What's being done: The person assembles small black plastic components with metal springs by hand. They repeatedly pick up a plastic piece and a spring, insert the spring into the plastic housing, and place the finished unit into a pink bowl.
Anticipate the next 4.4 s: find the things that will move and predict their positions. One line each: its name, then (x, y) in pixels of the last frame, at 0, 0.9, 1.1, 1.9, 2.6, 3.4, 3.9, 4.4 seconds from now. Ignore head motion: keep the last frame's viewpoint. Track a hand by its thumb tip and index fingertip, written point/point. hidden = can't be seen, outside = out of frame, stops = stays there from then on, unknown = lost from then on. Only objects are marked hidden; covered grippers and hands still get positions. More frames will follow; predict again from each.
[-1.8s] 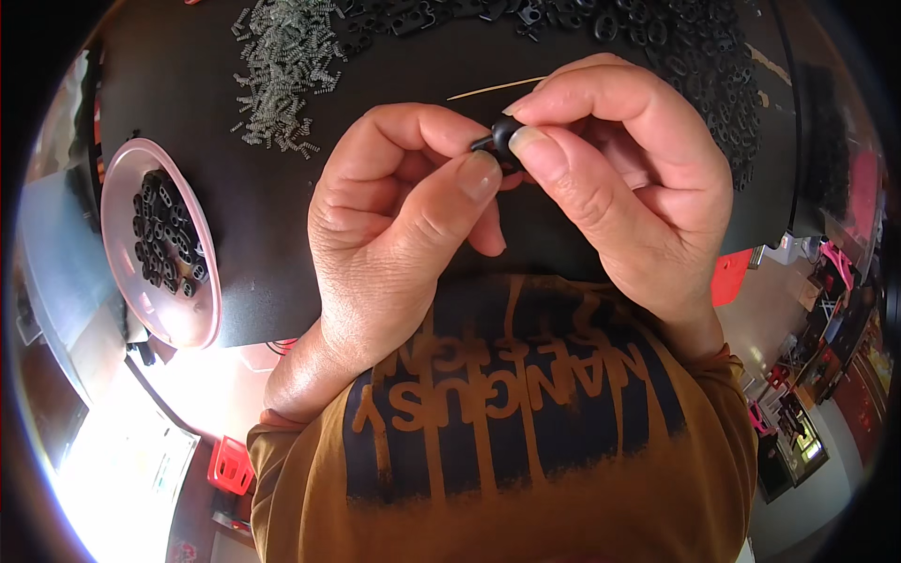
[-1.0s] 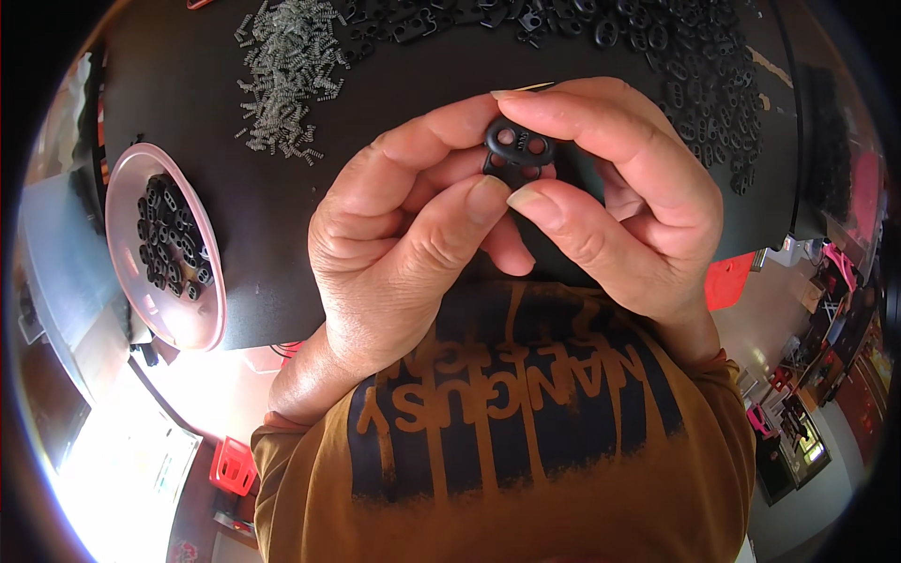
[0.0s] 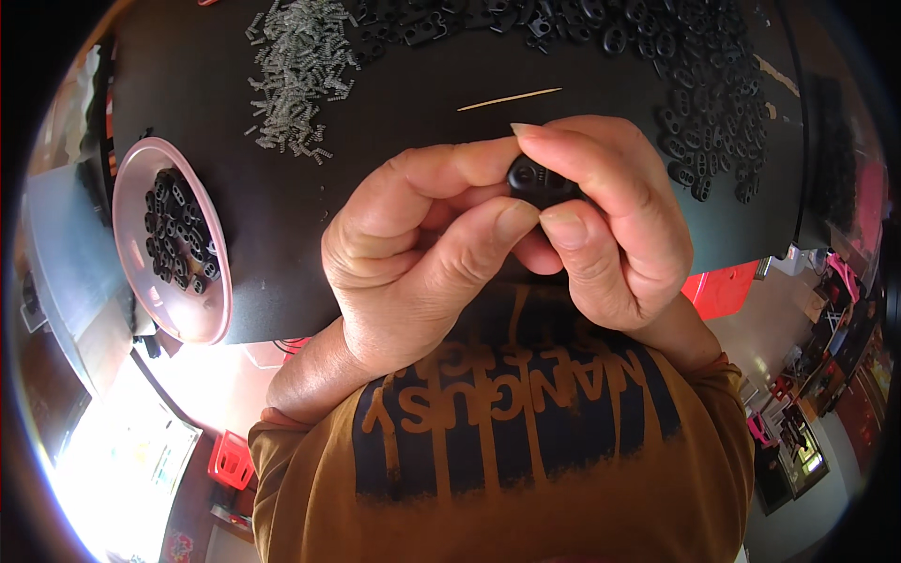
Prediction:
left hand: (517, 223)/(520, 147) (156, 275)/(120, 263) (355, 152)/(362, 86) (515, 87)/(534, 54) (502, 88)/(532, 57) (534, 92)/(565, 68) (573, 129)/(602, 114) (578, 167)/(604, 147)
right hand: (559, 219)/(527, 141) (504, 275)/(485, 252) (499, 269)/(484, 249) (510, 303)/(484, 272) (513, 297)/(488, 270) (509, 303)/(480, 274) (517, 295)/(491, 269) (513, 289)/(499, 271)

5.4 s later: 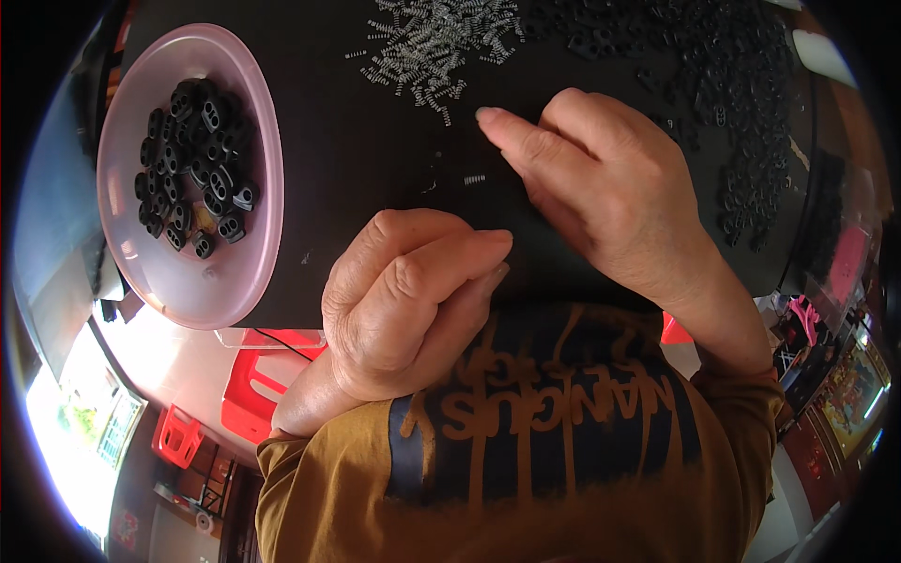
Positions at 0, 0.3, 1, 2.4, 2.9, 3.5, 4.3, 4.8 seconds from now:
black plastic cord lock plunger: hidden hidden (379, 241) (545, 237) (551, 240) (563, 243) (568, 233) (550, 227)
small metal spring: (474, 179) (474, 179) (509, 256) (581, 263) (581, 263) (590, 265) (602, 246) (601, 241)
left hand: (480, 255)/(499, 231) (413, 264)/(413, 241) (371, 256)/(356, 216) (517, 259)/(520, 200) (521, 261)/(527, 217) (520, 255)/(534, 222) (550, 254)/(546, 215) (548, 237)/(547, 211)
right hand: (541, 162)/(502, 123) (545, 179)/(534, 155) (541, 255)/(541, 242) (596, 253)/(628, 233) (598, 257)/(623, 247) (602, 266)/(629, 247) (604, 267)/(614, 217) (588, 250)/(605, 252)

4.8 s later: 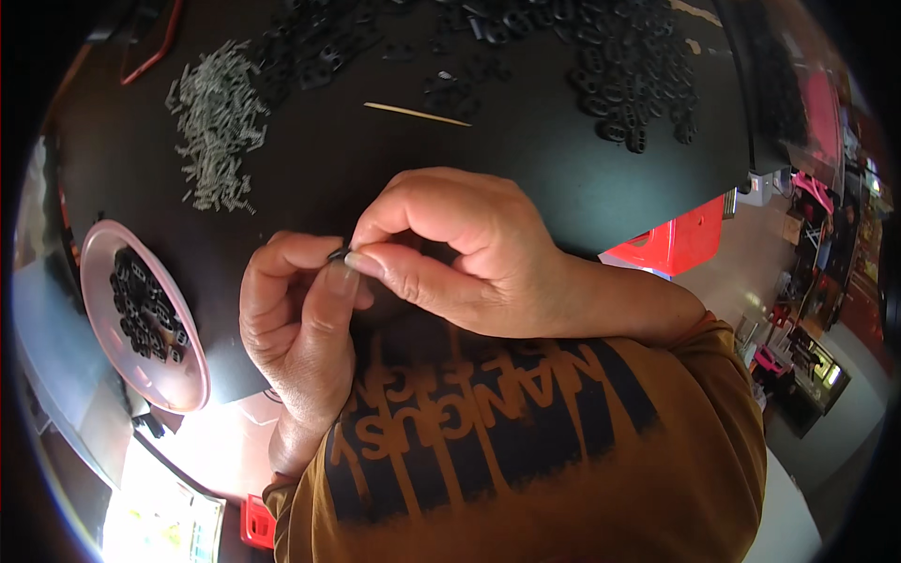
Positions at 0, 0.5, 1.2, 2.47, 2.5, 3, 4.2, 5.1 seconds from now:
black plastic cord lock plunger: (339, 256) (386, 237) (392, 235) (405, 206) (402, 206) (409, 192) (429, 197) (445, 206)
small metal spring: (380, 245) (410, 235) (415, 233) (432, 199) (429, 198) (434, 186) hidden (456, 179)
black oval cord lock housing: hidden (592, 105) (600, 89) (474, 181) (475, 180) (485, 163) (455, 182) (455, 179)
left hand: (343, 265)/(327, 245) (377, 244)/(373, 227) (383, 241)/(377, 227) (378, 217)/(383, 154) (376, 214)/(381, 152) (389, 200)/(394, 144) (418, 230)/(411, 160) (438, 233)/(413, 138)
right hand: (367, 263)/(383, 257) (602, 118)/(618, 104) (606, 97)/(613, 83) (522, 174)/(455, 153) (522, 175)/(454, 153) (514, 164)/(461, 116) (499, 202)/(455, 146) (490, 203)/(429, 140)

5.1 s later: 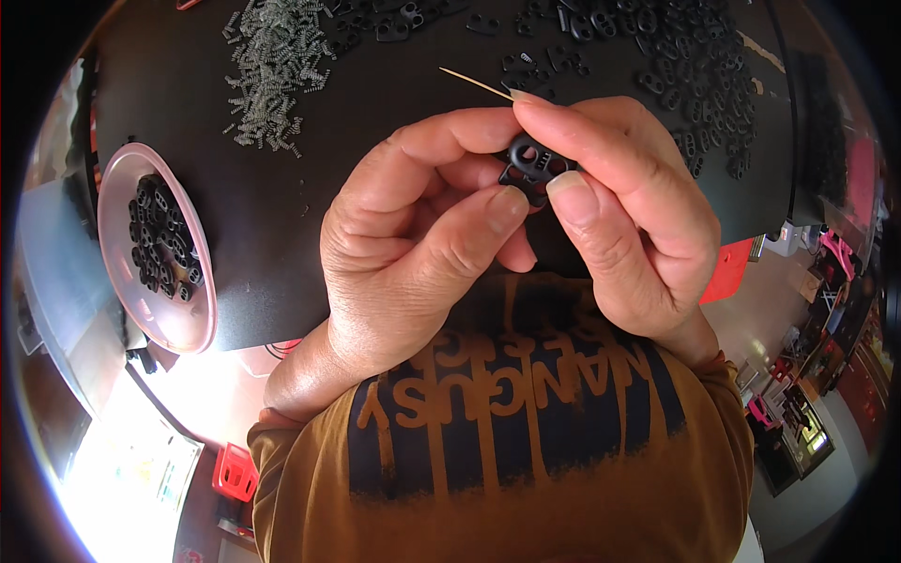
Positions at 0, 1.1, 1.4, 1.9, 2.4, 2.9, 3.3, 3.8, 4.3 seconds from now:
black plastic cord lock plunger: (522, 184) (545, 197) (550, 210) (550, 198) (552, 197) hidden hidden hidden hidden
black oval cord lock housing: (541, 159) (548, 176) (552, 195) (552, 183) (554, 184) (492, 196) hidden hidden hidden
left hand: (512, 210)/(500, 109) (522, 254)/(525, 149) (528, 243)/(525, 162) (530, 238)/(523, 155) (523, 230)/(520, 150) (456, 242)/(450, 173) (143, 315)/(114, 305) (530, 111)/(558, 88) (565, 64)/(583, 50)
right hand: (573, 191)/(527, 113) (567, 236)/(524, 126) (577, 251)/(529, 144) (577, 239)/(533, 137) (572, 243)/(548, 143) (567, 219)/(554, 151) (511, 274)/(489, 247) (508, 279)/(496, 259) (520, 301)/(507, 285)

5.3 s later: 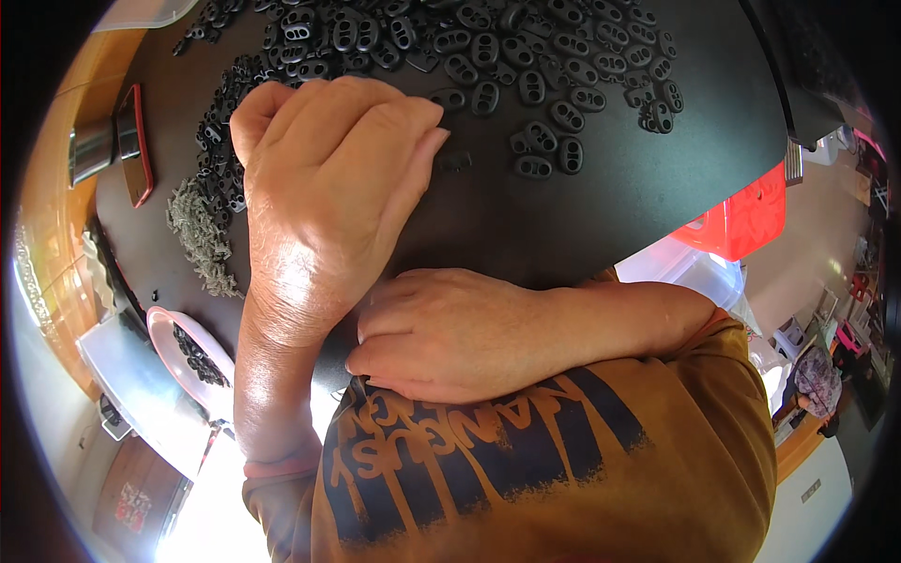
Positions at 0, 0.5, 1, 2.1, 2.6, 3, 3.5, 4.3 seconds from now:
black plastic cord lock plunger: hidden hidden hidden (325, 300) (326, 310) (328, 312) (323, 311) (272, 307)
small metal spring: (239, 250) (239, 250) (239, 250) (239, 250) (239, 250) (231, 242) (184, 280) (180, 379)
left hand: (415, 144)/(427, 121) (486, 159)/(500, 138) (517, 147)/(520, 136) (328, 310)/(311, 291) (331, 316)/(311, 297) (333, 318)/(312, 298) (327, 315)/(308, 297) (266, 322)/(267, 290)
right hand: (390, 378)/(392, 365) (382, 377)/(382, 365) (365, 370)/(349, 361) (372, 208)/(331, 199) (343, 171)/(299, 163) (332, 180)/(298, 178) (297, 195)/(276, 183) (264, 305)/(256, 301)

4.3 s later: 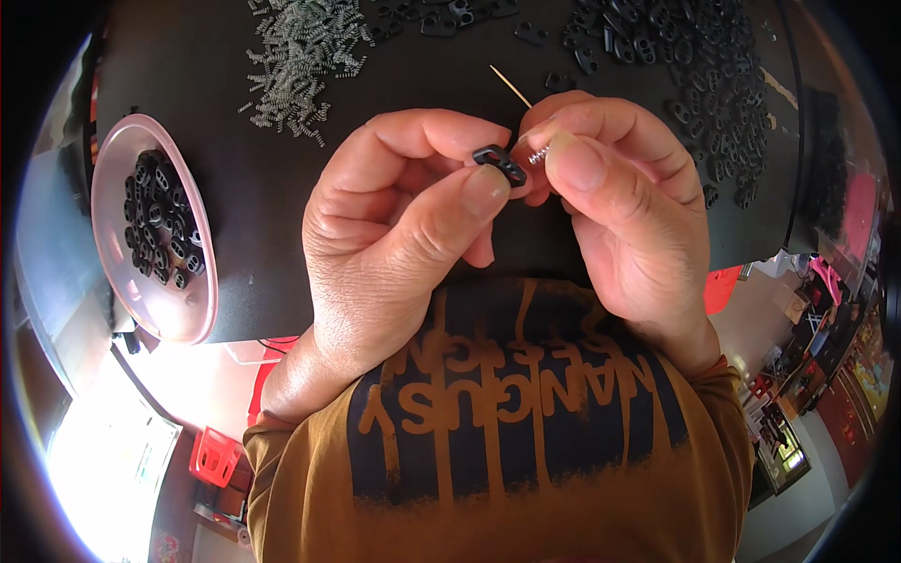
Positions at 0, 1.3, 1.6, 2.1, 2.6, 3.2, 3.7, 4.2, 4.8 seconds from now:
black plastic cord lock plunger: (500, 165) (500, 167) (499, 166) (496, 165) (505, 169) (508, 170) (481, 182) (448, 174) (467, 177)
small metal spring: (539, 155) (528, 155) (528, 156) (520, 161) (518, 162) (532, 165) (491, 167) (453, 170) (472, 173)
black oval cord lock housing: hidden hidden hidden hidden hidden hidden (690, 191) (690, 191) (659, 188)
left hand: (488, 180)/(482, 140) (487, 189)/(482, 148) (487, 186)/(481, 145) (488, 186)/(477, 148) (488, 195)/(478, 148) (486, 208)/(482, 139) (478, 210)/(461, 151) (444, 187)/(426, 147) (459, 192)/(451, 149)
right hand: (589, 158)/(549, 144) (565, 159)/(535, 141) (567, 156)/(532, 138) (554, 171)/(533, 142) (544, 178)/(527, 147) (552, 176)/(544, 151) (526, 196)/(514, 176) (695, 221)/(715, 209) (681, 208)/(699, 205)

